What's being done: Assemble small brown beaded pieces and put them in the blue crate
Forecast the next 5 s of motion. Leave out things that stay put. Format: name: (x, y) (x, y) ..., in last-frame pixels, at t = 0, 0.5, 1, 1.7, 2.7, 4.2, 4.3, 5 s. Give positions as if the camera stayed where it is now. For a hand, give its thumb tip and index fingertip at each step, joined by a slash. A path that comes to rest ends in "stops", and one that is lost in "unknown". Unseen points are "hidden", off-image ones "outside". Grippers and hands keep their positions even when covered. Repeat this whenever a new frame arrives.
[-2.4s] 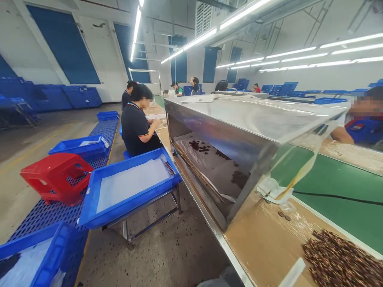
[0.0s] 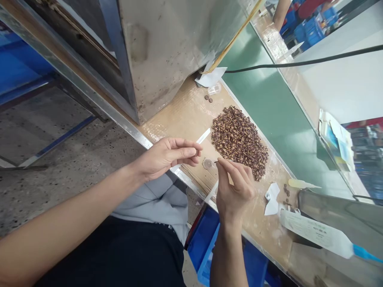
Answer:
small brown round piece: hidden hidden hidden hidden hidden (206, 161) (209, 165) (220, 177)
small brown and gold beaded piece: (216, 163) (216, 161) (217, 161) (216, 163) (220, 159) (237, 164) (241, 168) (226, 178)
left hand: (201, 152)/(203, 151) (201, 153)/(203, 151) (201, 153)/(203, 151) (202, 153)/(203, 151) (201, 152)/(202, 151) (209, 160)/(208, 157) (211, 163)/(210, 161) (225, 173)/(216, 175)
right hand: (221, 163)/(218, 161) (222, 162)/(220, 161) (222, 162)/(220, 161) (222, 163)/(218, 162) (226, 161)/(224, 158) (243, 170)/(244, 166) (243, 172)/(245, 168) (230, 177)/(232, 175)

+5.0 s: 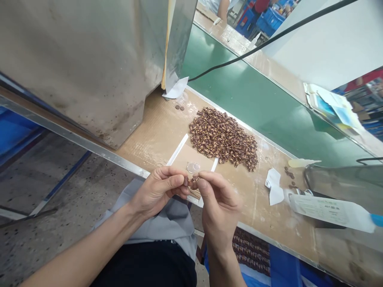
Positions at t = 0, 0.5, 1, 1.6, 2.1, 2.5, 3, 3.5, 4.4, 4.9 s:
small brown round piece: (187, 181) (187, 181) (189, 182) (191, 182) (193, 181) hidden hidden hidden (219, 210) (232, 220)
small brown and gold beaded piece: (194, 180) (194, 179) (194, 181) (195, 182) (197, 181) (244, 188) (239, 186) (241, 186) (232, 210) (244, 221)
left hand: (188, 177)/(186, 180) (188, 177)/(187, 179) (191, 178)/(190, 179) (195, 178)/(191, 179) (197, 178)/(195, 178) (187, 167)/(184, 165) (187, 166)/(184, 165) (189, 169)/(186, 167) (222, 211)/(215, 223) (227, 220)/(233, 228)
right hand: (200, 179)/(198, 177) (199, 179)/(197, 176) (198, 182)/(198, 180) (197, 184)/(197, 183) (200, 184)/(199, 182) (247, 190)/(246, 187) (244, 190)/(241, 187) (247, 190)/(242, 188) (234, 210)/(235, 211) (242, 222)/(250, 223)

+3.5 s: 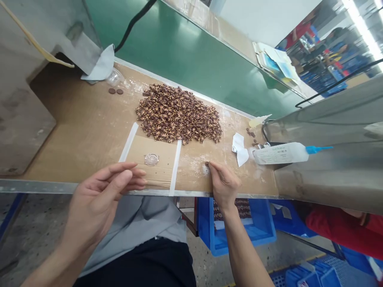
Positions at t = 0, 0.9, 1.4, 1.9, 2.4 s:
small brown round piece: hidden (185, 199) (198, 203) hidden hidden
small brown and gold beaded piece: (207, 163) (194, 195) (208, 201) (239, 209) (224, 218)
left hand: (134, 170)/(135, 167) (187, 199)/(184, 213) (194, 205)/(200, 211) (192, 207)/(206, 209) (184, 209)/(194, 201)
right hand: (213, 165)/(209, 164) (197, 194)/(197, 195) (208, 202)/(212, 201) (244, 209)/(245, 208) (219, 220)/(223, 221)

